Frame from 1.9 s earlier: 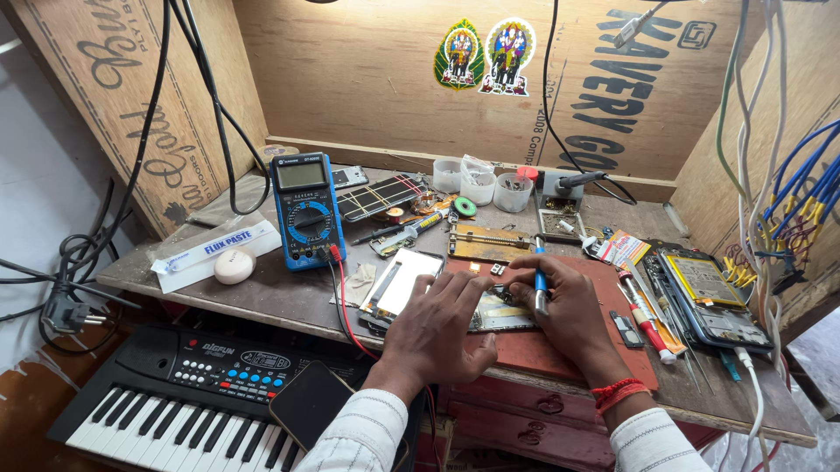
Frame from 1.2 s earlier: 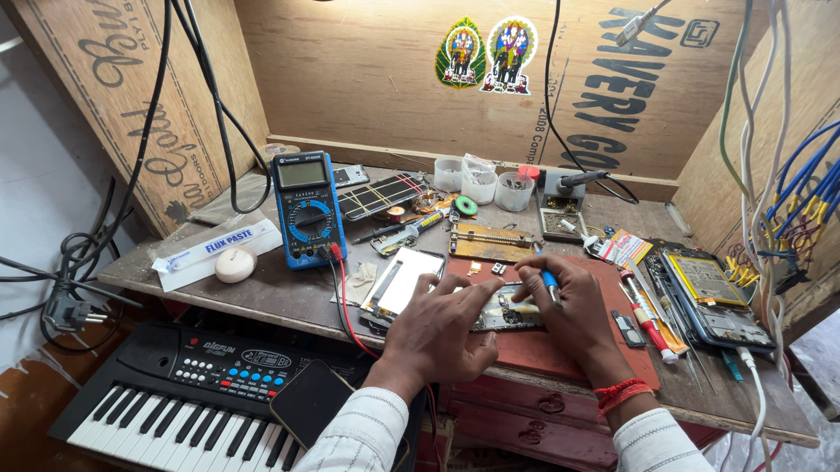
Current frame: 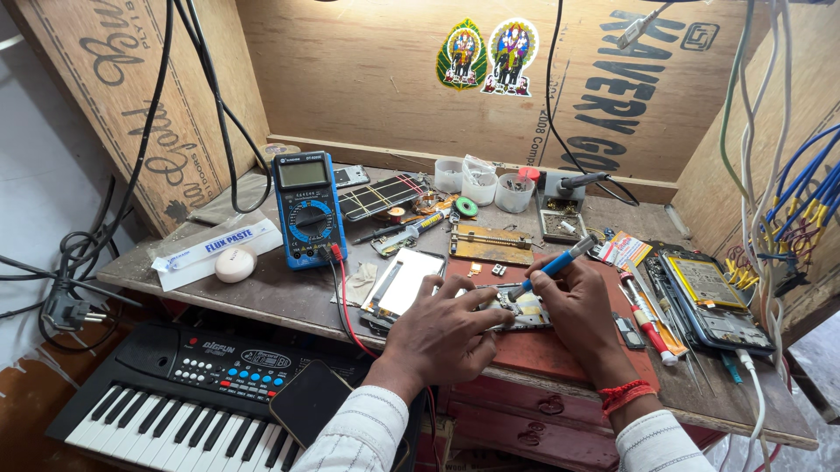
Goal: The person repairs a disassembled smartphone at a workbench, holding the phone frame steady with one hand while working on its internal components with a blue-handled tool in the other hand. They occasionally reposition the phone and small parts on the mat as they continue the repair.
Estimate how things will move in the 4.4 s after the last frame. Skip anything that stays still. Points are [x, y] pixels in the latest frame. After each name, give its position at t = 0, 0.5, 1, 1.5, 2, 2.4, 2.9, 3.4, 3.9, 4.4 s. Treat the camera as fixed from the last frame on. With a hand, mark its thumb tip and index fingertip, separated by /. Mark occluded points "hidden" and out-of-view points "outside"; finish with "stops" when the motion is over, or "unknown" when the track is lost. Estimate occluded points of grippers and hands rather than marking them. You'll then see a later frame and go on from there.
right hand: [536, 275]/[531, 275] [523, 282]/[522, 280] [526, 280]/[524, 277] [523, 280]/[522, 277] [529, 282]/[525, 277] [529, 289]/[524, 285] [527, 290]/[522, 285] [535, 283]/[531, 283] stops

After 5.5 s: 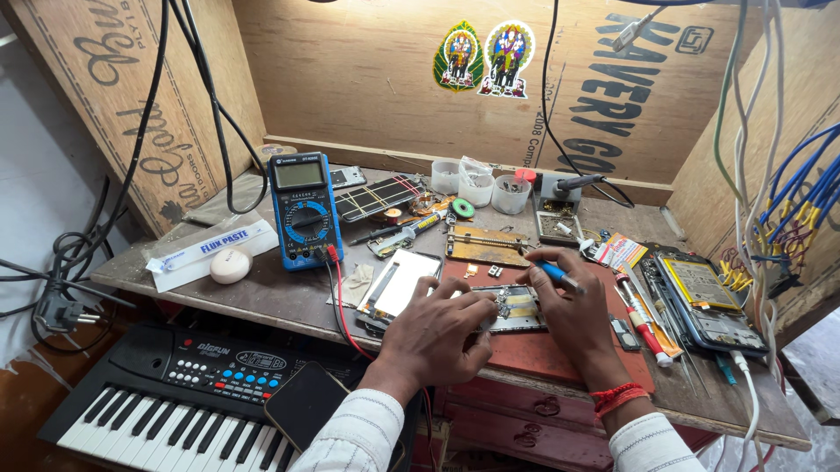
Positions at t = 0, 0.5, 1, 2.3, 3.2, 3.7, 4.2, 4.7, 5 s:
right hand: [533, 268]/[528, 258] [527, 268]/[520, 261] [532, 261]/[528, 270] [541, 267]/[537, 281] [540, 263]/[539, 278] stops

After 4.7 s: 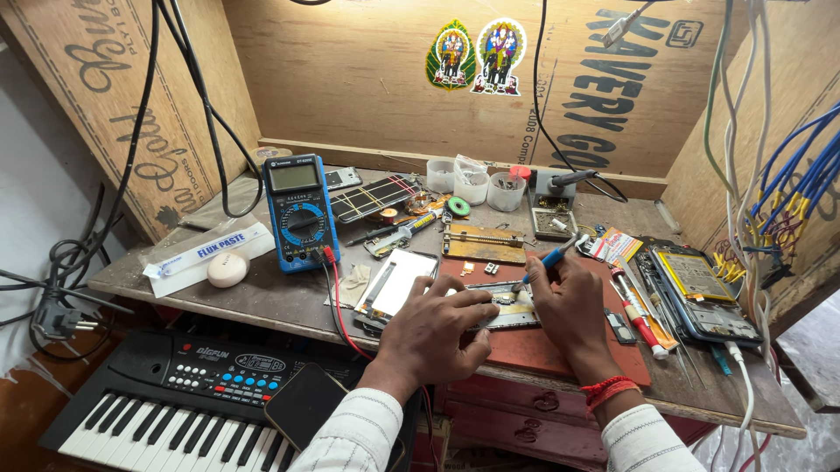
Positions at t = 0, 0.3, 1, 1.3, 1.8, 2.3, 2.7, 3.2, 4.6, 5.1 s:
right hand: [532, 260]/[535, 267] [533, 260]/[536, 270] [546, 268]/[542, 273] [543, 273]/[540, 274] [544, 277]/[539, 275] [543, 276]/[538, 274] [546, 275]/[542, 275] [544, 273]/[538, 275] [533, 256]/[533, 264] [548, 244]/[548, 268]

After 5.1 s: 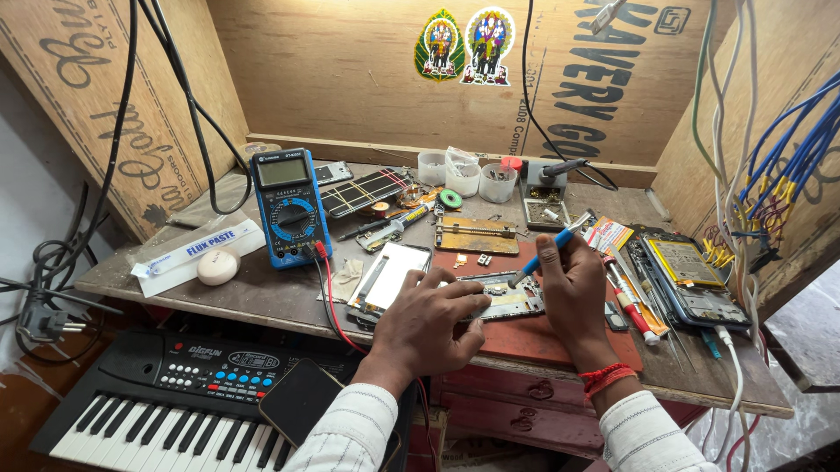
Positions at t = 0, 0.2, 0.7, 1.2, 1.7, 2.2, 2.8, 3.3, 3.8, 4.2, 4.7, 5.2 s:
blue-handled pry tool: [550, 249] [549, 248] [532, 255] [532, 258] [534, 260] [539, 259] [537, 259] [536, 258] [528, 255] [528, 256] [531, 261] [529, 266]
right hand: [541, 235]/[541, 258] [537, 238]/[542, 263] [519, 249]/[530, 264] [521, 247]/[527, 266] [524, 246]/[530, 271] [530, 242]/[536, 271] [526, 245]/[530, 271] [526, 245]/[530, 268] [515, 255]/[515, 253] [516, 255]/[517, 253] [520, 265]/[524, 255] [520, 273]/[523, 265]

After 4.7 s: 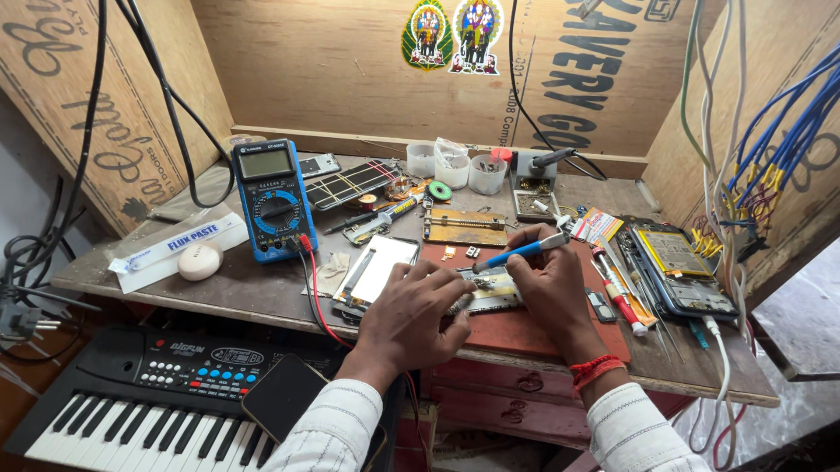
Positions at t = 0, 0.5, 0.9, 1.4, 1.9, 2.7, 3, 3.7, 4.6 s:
blue-handled pry tool: [520, 253] [517, 258] [519, 262] [521, 261] [518, 257] [501, 262] stops
right hand: [509, 257]/[513, 247] [509, 265]/[512, 257] [511, 270]/[515, 265] [511, 266]/[519, 262] [510, 266]/[512, 258] [500, 272]/[495, 260] [503, 270]/[498, 257] stops

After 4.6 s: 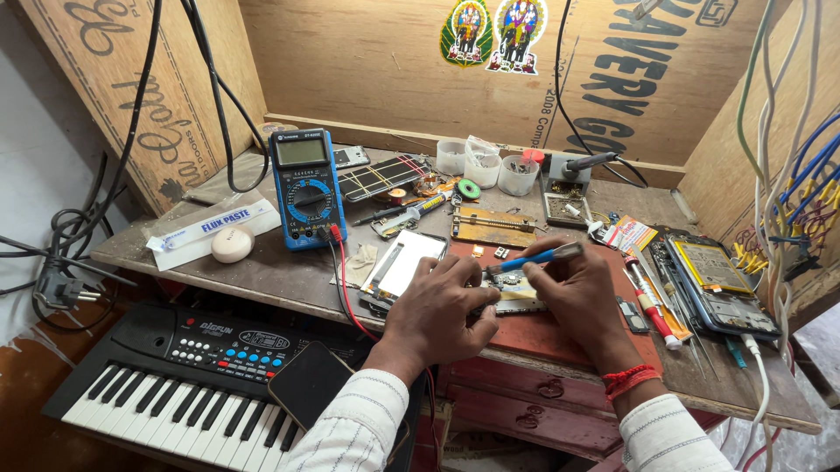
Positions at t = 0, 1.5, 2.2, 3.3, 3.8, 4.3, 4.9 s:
blue-handled pry tool: [532, 260] [547, 244] [521, 258] [539, 252] [549, 257] [543, 258] [548, 247]
left hand: [492, 316]/[493, 300] [490, 314]/[490, 302] [490, 316]/[491, 282] [483, 296]/[477, 285] stops
right hand: [527, 266]/[526, 257] [537, 248]/[539, 244] [508, 277]/[509, 250] [530, 258]/[525, 249] [561, 240]/[540, 252] [546, 250]/[535, 257] [556, 245]/[543, 248]

